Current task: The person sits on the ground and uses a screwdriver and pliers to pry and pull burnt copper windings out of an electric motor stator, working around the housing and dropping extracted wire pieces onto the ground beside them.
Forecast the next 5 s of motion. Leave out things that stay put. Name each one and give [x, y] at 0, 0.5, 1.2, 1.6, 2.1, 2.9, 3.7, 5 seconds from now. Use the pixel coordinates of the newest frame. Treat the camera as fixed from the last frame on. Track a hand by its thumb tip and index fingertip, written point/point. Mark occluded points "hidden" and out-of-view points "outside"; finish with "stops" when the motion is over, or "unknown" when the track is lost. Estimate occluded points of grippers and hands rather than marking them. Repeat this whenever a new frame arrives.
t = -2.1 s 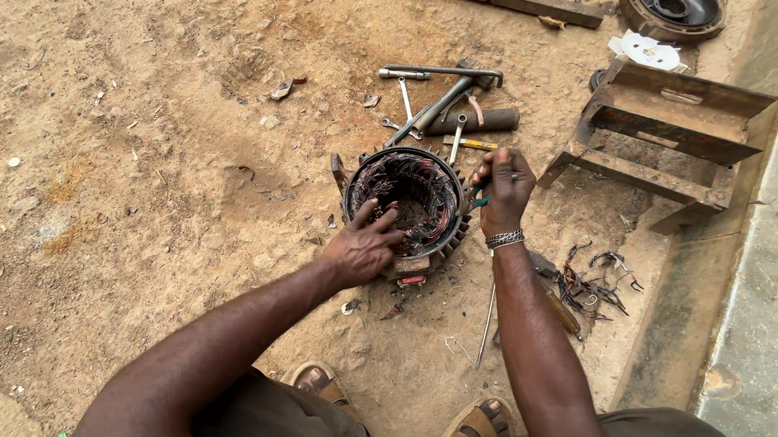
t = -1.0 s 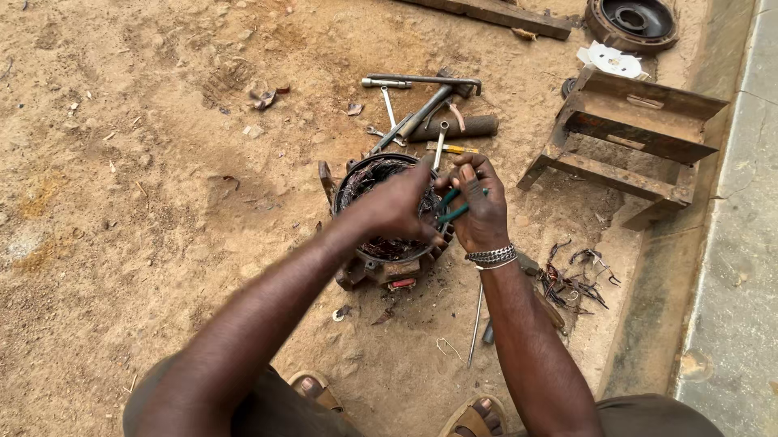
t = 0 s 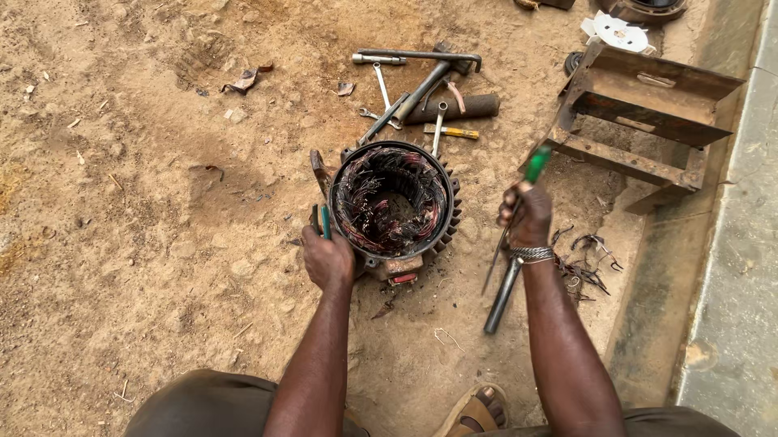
teal-handled pliers: [321, 225] [325, 215] [331, 213] [333, 213] [333, 213] [327, 213] [333, 215] [333, 222]
green-handled screwdriver: [514, 216] [533, 219] [520, 226] [524, 226] [518, 239] [495, 291] [456, 278] [464, 165]
left hand: [331, 233]/[315, 231] [335, 221]/[320, 222] [341, 221]/[325, 222] [343, 220]/[329, 221] [341, 221]/[325, 222] [336, 221]/[320, 223] [340, 221]/[328, 225] [341, 231]/[322, 229]
right hand: [524, 177]/[517, 183] [629, 210]/[563, 205] [577, 198]/[552, 207] [578, 205]/[561, 211] [562, 228]/[551, 227] [513, 308]/[503, 298] [449, 296]/[456, 294] [491, 111]/[489, 138]

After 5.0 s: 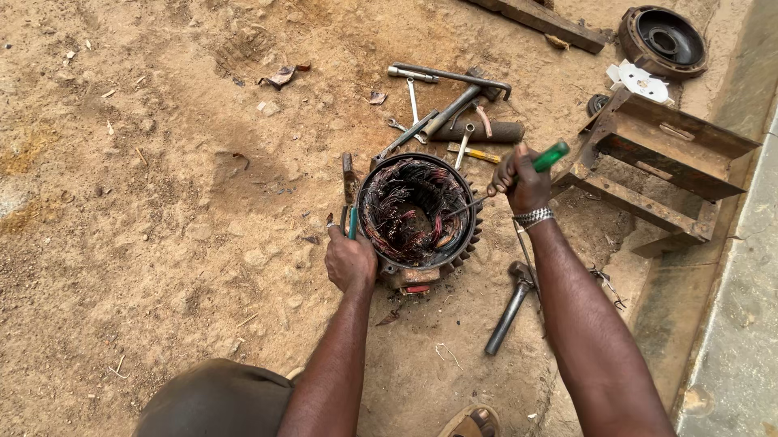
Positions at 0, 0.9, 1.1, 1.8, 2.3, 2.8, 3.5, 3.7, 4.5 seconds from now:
teal-handled pliers: [350, 226] [350, 223] [351, 222] [349, 222] [349, 223] [350, 224] [345, 238] [348, 233] [328, 215]
green-handled screwdriver: [502, 188] [493, 257] [532, 227] [526, 235] [510, 215] [462, 256] [474, 247] stops
left hand: [356, 235]/[338, 231] [359, 232]/[342, 229] [359, 232]/[343, 229] [357, 232]/[341, 229] [355, 232]/[339, 229] [358, 233]/[341, 230] [350, 232]/[341, 233] [354, 233]/[342, 227] [332, 215]/[329, 222]
right hand: [521, 140]/[516, 165] [516, 217]/[503, 245] [560, 199]/[545, 232] [572, 210]/[548, 234] [534, 186]/[524, 199] [456, 242]/[448, 250] [472, 189]/[472, 177] [455, 170]/[452, 164] [465, 221]/[475, 211]

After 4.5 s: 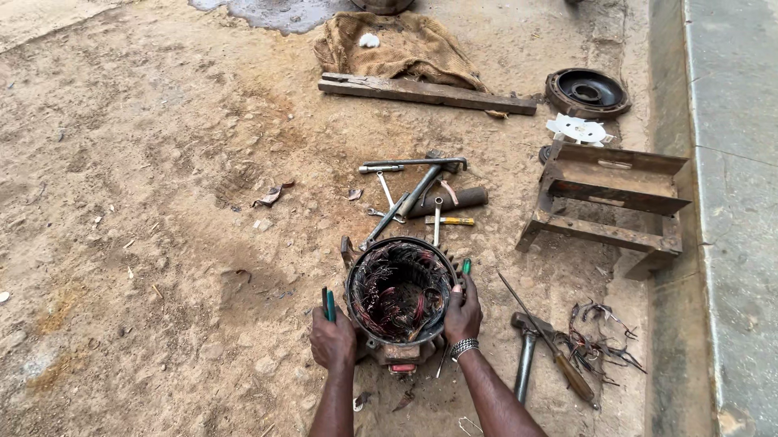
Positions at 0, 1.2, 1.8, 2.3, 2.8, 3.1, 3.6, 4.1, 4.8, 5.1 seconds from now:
teal-handled pliers: [329, 310] [400, 247] [446, 281] [436, 284] [441, 271] [438, 277] [432, 288] hidden hidden hidden
left hand: [333, 309]/[331, 316] [389, 243]/[393, 239] [424, 227]/[416, 217] [429, 238]/[421, 227] [460, 283]/[406, 226] [452, 270]/[418, 235] [454, 302]/[416, 232] [440, 256]/[415, 242] [444, 264]/[408, 218] [443, 247]/[412, 220]
right hand: [457, 287]/[465, 275] [443, 273]/[448, 235] [461, 285]/[462, 283] [446, 280]/[451, 283] [415, 264]/[419, 223] [413, 255]/[416, 237] [406, 265]/[410, 243] [399, 261]/[398, 249] [405, 241]/[399, 234] [418, 242]/[420, 250]

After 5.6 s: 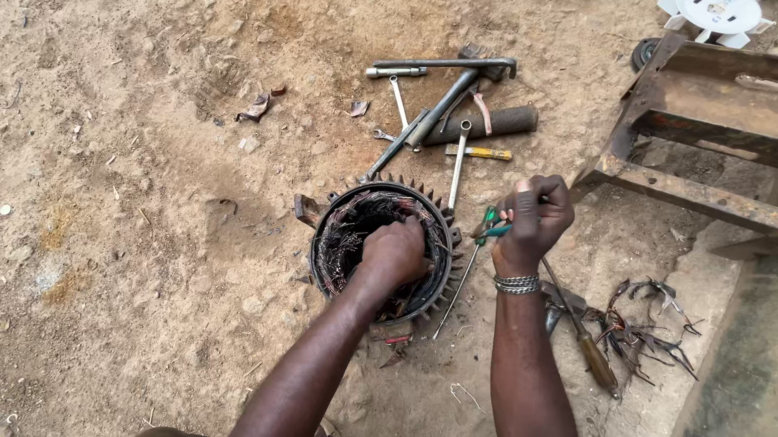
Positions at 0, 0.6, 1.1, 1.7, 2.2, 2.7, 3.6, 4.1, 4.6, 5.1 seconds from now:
teal-handled pliers: [490, 229] hidden hidden [305, 220] [321, 271] [329, 253] [324, 247] [337, 243] [330, 246] [331, 247]
green-handled screwdriver: [467, 267] [467, 267] [467, 267] [467, 267] [472, 263] [569, 217] [516, 341] [529, 302] [537, 287] [518, 335]
motor stator with burnt copper windings: [383, 257] [381, 255] [385, 250] [389, 251] [400, 250] [403, 234] stops
left hand: [421, 264]/[401, 228] [391, 298]/[383, 296] [380, 302]/[386, 292] [315, 225]/[306, 230] [327, 281]/[318, 280] [337, 263]/[326, 263] [335, 257]/[323, 258] [344, 254]/[335, 256] [337, 256]/[328, 257] [340, 263]/[328, 263]
right hand: [520, 181]/[527, 201] [443, 199]/[451, 211] [441, 190]/[450, 196] [494, 191]/[490, 197] [482, 233]/[489, 236] [638, 172]/[618, 162] [560, 331]/[563, 337] [607, 267]/[588, 277] [569, 285]/[556, 260] [541, 354]/[536, 321]

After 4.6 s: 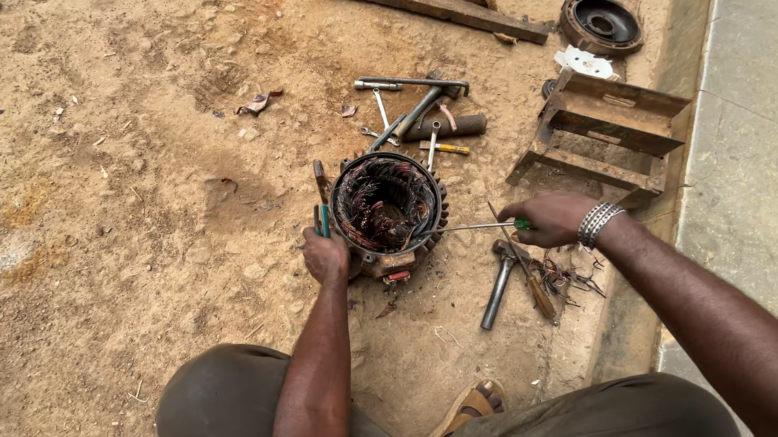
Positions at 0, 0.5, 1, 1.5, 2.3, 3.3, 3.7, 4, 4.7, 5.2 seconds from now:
green-handled screwdriver: [501, 225] [486, 275] [461, 266] [483, 189] [442, 239] [373, 204] [426, 218] [461, 227] [533, 246] [533, 246]
left hand: [329, 233]/[319, 235] [331, 239]/[319, 241] [336, 236]/[324, 238] [338, 235]/[325, 238] [340, 232]/[326, 235] [337, 239]/[327, 240] [330, 238]/[323, 243] [325, 230]/[316, 235] [333, 214]/[325, 215] [329, 226]/[325, 221]
right hand: [520, 229]/[509, 216] [502, 291]/[495, 271] [469, 288]/[467, 264] [490, 189]/[473, 191] [451, 259]/[438, 267] [353, 186]/[373, 206] [346, 179]/[364, 202] [484, 152]/[479, 170] [416, 164]/[409, 146] [415, 173]/[417, 161]

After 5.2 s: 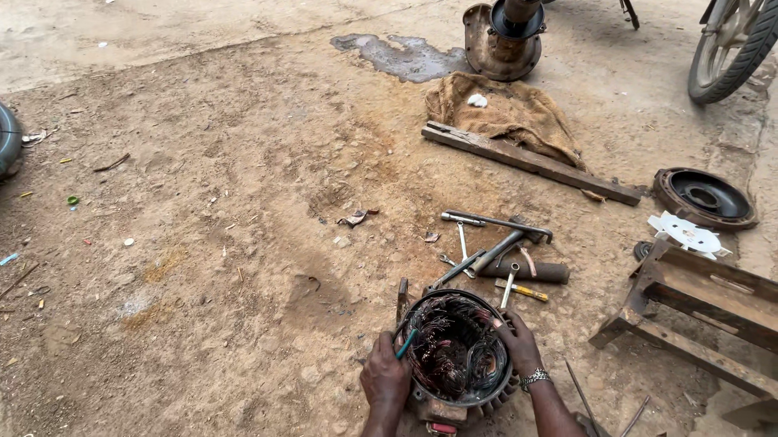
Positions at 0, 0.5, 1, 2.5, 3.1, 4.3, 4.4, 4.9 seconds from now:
teal-handled pliers: [404, 342] [398, 326] [518, 335] hidden hidden hidden hidden [491, 319]
left hand: [395, 348]/[392, 342] [412, 335]/[389, 301] [507, 282]/[511, 275] [528, 370]/[488, 287] [515, 391]/[483, 287] [492, 338]/[475, 280] [486, 331]/[467, 286] [512, 321]/[489, 309]
right hand: [490, 314]/[494, 301] [474, 351]/[480, 320] [547, 342]/[549, 342] [480, 324]/[482, 307] [482, 326]/[479, 308] [459, 314]/[476, 288] [452, 315]/[466, 296] [486, 298]/[485, 305]

